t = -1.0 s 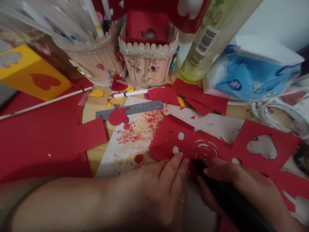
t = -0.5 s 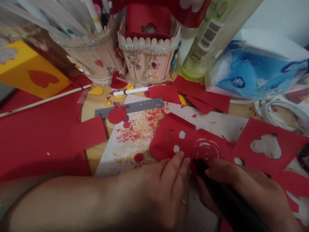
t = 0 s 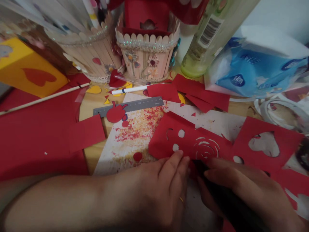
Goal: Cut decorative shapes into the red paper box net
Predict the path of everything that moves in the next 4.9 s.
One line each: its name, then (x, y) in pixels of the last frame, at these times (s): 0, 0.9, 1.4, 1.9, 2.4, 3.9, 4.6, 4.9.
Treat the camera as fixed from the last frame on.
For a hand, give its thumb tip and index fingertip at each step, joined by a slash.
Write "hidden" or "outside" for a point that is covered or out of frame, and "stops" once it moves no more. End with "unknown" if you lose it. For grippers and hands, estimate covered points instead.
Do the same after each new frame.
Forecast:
red paper box net with cut-outs: (213, 147) (213, 150) (213, 152) (214, 158) (214, 161) (208, 170) (208, 178) (207, 179)
dark green craft knife: (231, 200) (232, 207) (232, 210) (232, 214) hidden outside (281, 200) (276, 197)
left hand: (183, 192)/(191, 169) (182, 193)/(189, 172) (182, 192)/(190, 172) (180, 182)/(186, 170) (183, 171)/(186, 168) (184, 185)/(187, 171) stops
right hand: (209, 180)/(220, 203) (215, 176)/(227, 200) unknown

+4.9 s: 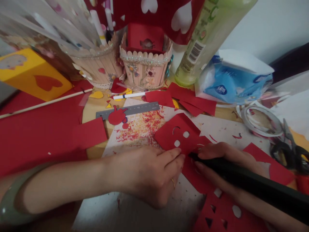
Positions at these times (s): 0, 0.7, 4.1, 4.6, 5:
red paper box net with cut-outs: (196, 172) (197, 173) hidden hidden (198, 148)
dark green craft knife: (246, 182) (247, 185) (209, 190) (211, 191) (211, 192)
right hand: (198, 160)/(199, 161) (197, 163)/(199, 165) (199, 170)/(205, 189) (198, 172)/(203, 189) unknown

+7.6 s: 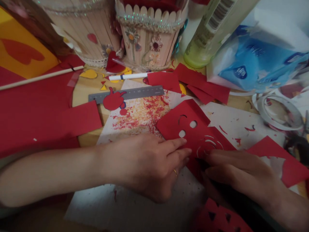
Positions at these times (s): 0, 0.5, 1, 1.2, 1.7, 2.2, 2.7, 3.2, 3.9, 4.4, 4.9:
red paper box net with cut-outs: (210, 142) (215, 141) (214, 190) (212, 191) (208, 196) (207, 200) (208, 199) (223, 195) (217, 187) (213, 185) (211, 186)
dark green craft knife: (234, 202) (270, 222) hidden hidden (266, 224) (258, 222) outside hidden hidden outside outside
left hand: (179, 167)/(186, 158) (184, 169)/(188, 161) (177, 146)/(188, 147) (181, 149)/(189, 145) (179, 158)/(191, 153) (181, 158)/(191, 153) (175, 156)/(188, 153) (199, 204)/(201, 177) (187, 178)/(195, 169) stops
right hand: (209, 168)/(219, 190) (208, 173)/(220, 188) (210, 169)/(215, 166) (211, 169)/(217, 168) (206, 168)/(216, 177) (206, 170)/(219, 186) unknown

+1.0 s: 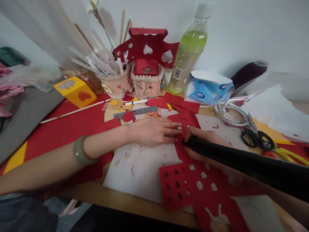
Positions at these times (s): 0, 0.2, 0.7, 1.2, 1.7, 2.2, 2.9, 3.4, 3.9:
red paper box net with cut-outs: (194, 165) (193, 166) (189, 167) (189, 169) (190, 170) (196, 163) (195, 162) (192, 160) (191, 161)
dark green craft knife: (241, 161) (241, 166) (217, 172) (214, 172) (237, 161) (267, 146) (243, 146) (232, 155) (227, 156)
left hand: (169, 140)/(176, 142) (171, 142)/(177, 141) (170, 147)/(178, 144) (171, 146)/(178, 144) (169, 147)/(178, 145) (183, 169)/(184, 156) (177, 159)/(182, 155) stops
right hand: (187, 149)/(188, 146) (187, 148)/(190, 147) (188, 152)/(191, 153) (189, 154)/(193, 158) unknown

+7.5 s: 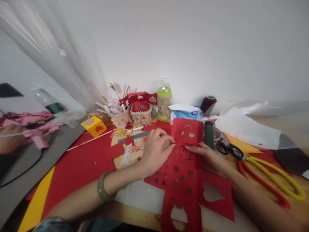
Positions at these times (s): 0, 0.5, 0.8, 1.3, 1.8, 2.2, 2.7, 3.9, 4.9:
red paper box net with cut-outs: (184, 168) (180, 164) (179, 165) (179, 165) (180, 166) (180, 166) (182, 170) (184, 172) (185, 174)
left hand: (172, 145)/(173, 144) (173, 144)/(172, 143) (172, 143)/(174, 145) (172, 143)/(172, 147) (171, 146)/(171, 149) (171, 146)/(172, 148) (175, 146)/(176, 148) (176, 147)/(176, 149) (156, 128)/(158, 121)

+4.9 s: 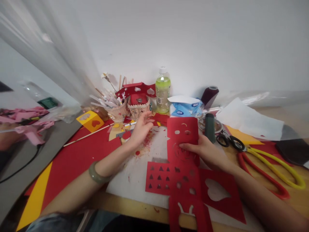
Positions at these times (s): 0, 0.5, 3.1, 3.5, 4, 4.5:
red paper box net with cut-outs: (185, 167) (190, 194) (170, 167) (193, 172) (183, 166) (170, 153)
black-handled scissors: (229, 140) (229, 140) outside (231, 223) (211, 209) (175, 209)
left hand: (154, 121)/(157, 114) (174, 156)/(173, 150) (119, 202)/(127, 172) outside/(152, 191) (159, 216)/(159, 186) (145, 176)/(142, 162)
right hand: (178, 144)/(175, 139) (175, 169)/(171, 161) outside/(211, 231) (191, 206)/(216, 197) (177, 199)/(200, 190) (163, 219)/(175, 200)

